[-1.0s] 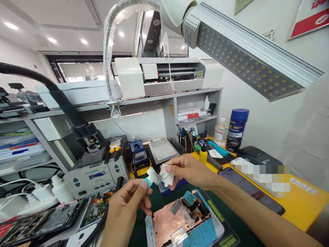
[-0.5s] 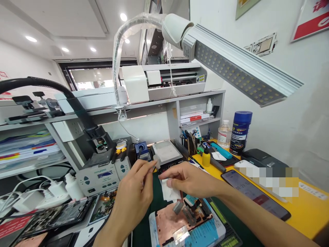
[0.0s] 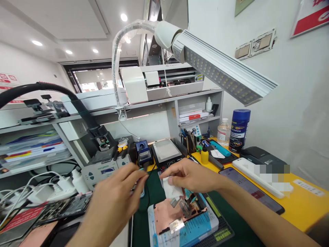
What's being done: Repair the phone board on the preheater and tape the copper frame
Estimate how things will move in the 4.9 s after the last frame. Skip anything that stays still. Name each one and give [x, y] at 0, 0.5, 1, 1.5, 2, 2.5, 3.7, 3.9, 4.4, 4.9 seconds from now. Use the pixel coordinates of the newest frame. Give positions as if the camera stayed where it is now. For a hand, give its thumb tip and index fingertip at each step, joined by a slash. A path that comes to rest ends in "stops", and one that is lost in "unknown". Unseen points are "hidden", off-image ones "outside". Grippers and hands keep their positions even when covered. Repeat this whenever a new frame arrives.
small clear film piece with teal tab: [145, 169] [144, 181] [142, 195] [166, 175] [167, 175] [165, 168] [165, 165] [166, 166] [165, 164] [168, 167]
white cleaning wipe: [171, 188] [184, 171] [176, 166] [174, 170] [175, 179] [173, 162] [173, 167] stops
right hand: [169, 181]/[160, 182] [181, 167]/[173, 164] [173, 161]/[170, 160] [171, 161]/[169, 169] [170, 174]/[172, 180] [172, 156]/[172, 161] [169, 168]/[170, 171] [167, 169]/[172, 174] [171, 163]/[173, 169] [170, 162]/[173, 170]

